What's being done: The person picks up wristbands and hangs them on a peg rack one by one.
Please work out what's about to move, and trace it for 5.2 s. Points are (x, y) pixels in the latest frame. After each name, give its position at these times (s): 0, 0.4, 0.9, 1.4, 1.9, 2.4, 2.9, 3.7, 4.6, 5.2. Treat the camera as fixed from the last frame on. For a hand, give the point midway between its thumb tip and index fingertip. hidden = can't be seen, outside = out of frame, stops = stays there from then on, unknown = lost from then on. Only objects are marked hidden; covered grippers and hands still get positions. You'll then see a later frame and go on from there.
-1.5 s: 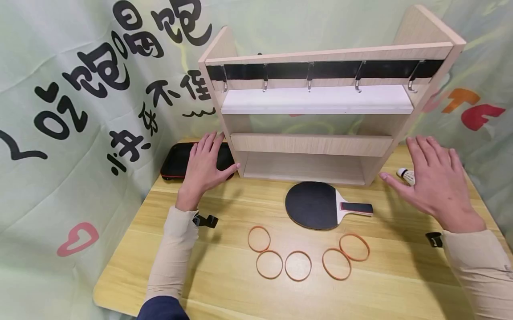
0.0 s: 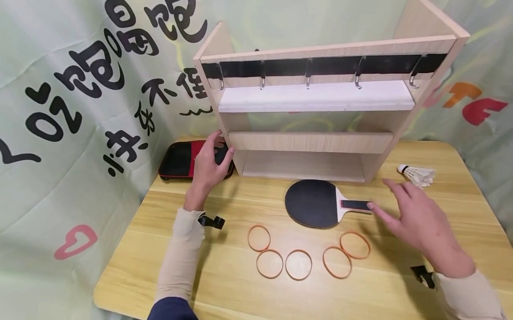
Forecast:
orange wristband: (355, 245) (355, 245) (355, 245) (355, 245) (354, 241) (366, 211) (382, 179) (405, 120) (408, 101) (404, 102)
right hand: (383, 194) (371, 215) (360, 232) (360, 238) (365, 233) (380, 204) (404, 169) (435, 102) (436, 93) (434, 113)

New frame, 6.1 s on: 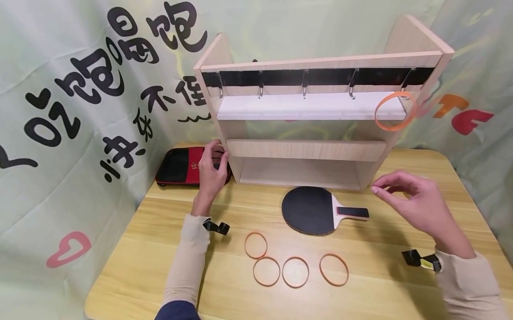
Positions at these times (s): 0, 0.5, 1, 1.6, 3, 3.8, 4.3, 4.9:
orange wristband: (334, 270) (334, 270) (334, 270) (334, 270) (334, 268) (333, 246) (336, 227) (334, 203)
right hand: (381, 190) (357, 211) (346, 225) (339, 243) (343, 258) (345, 238) (349, 219) (351, 199)

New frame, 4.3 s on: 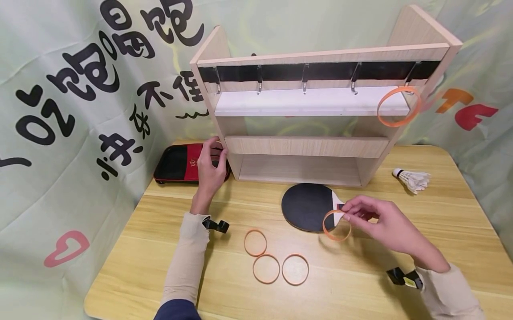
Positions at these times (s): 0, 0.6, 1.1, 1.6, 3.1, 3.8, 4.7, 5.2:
orange wristband: (337, 226) (335, 201) (338, 182) (343, 156) (355, 105) (355, 108) (350, 104) (350, 104)
right hand: (350, 217) (353, 197) (360, 181) (369, 153) (382, 101) (375, 122) (364, 148) (351, 168)

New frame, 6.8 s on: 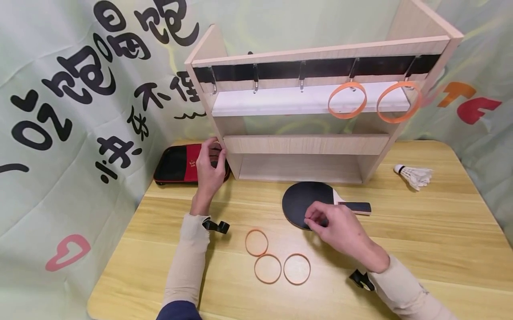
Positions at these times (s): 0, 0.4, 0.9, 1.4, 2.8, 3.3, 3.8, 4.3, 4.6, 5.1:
orange wristband: (297, 269) (297, 269) (297, 269) (296, 271) (293, 256) (287, 226) (293, 189) (288, 163) (290, 149) (297, 129)
right hand: (311, 224) (306, 239) (301, 247) (301, 257) (307, 249) (306, 225) (314, 195) (309, 173) (310, 161) (314, 145)

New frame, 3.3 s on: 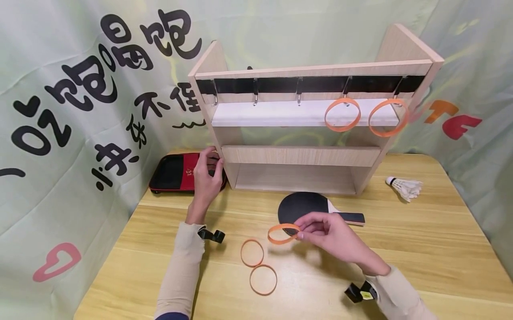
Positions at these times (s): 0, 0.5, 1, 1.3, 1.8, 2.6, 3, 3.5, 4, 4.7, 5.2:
orange wristband: (284, 234) (289, 197) (286, 172) (288, 158) (294, 139) (301, 122) (304, 116) (300, 117) stops
right hand: (302, 234) (310, 203) (305, 181) (306, 170) (311, 154) (312, 137) (310, 130) (305, 132) (304, 136) (293, 153) (272, 174)

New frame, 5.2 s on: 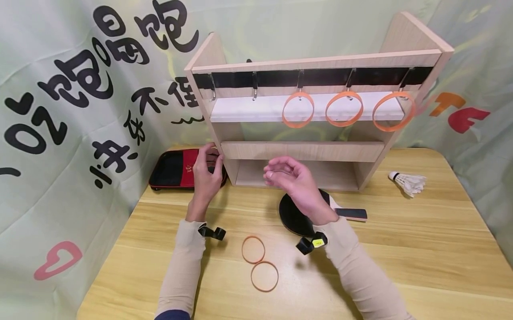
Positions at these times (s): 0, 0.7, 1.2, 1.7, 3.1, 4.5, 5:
orange wristband: (253, 250) (253, 250) (253, 250) (253, 250) (253, 251) (243, 217) (242, 199)
right hand: (273, 171) (251, 206) (247, 224) (249, 234) (258, 237) (258, 213) (258, 198)

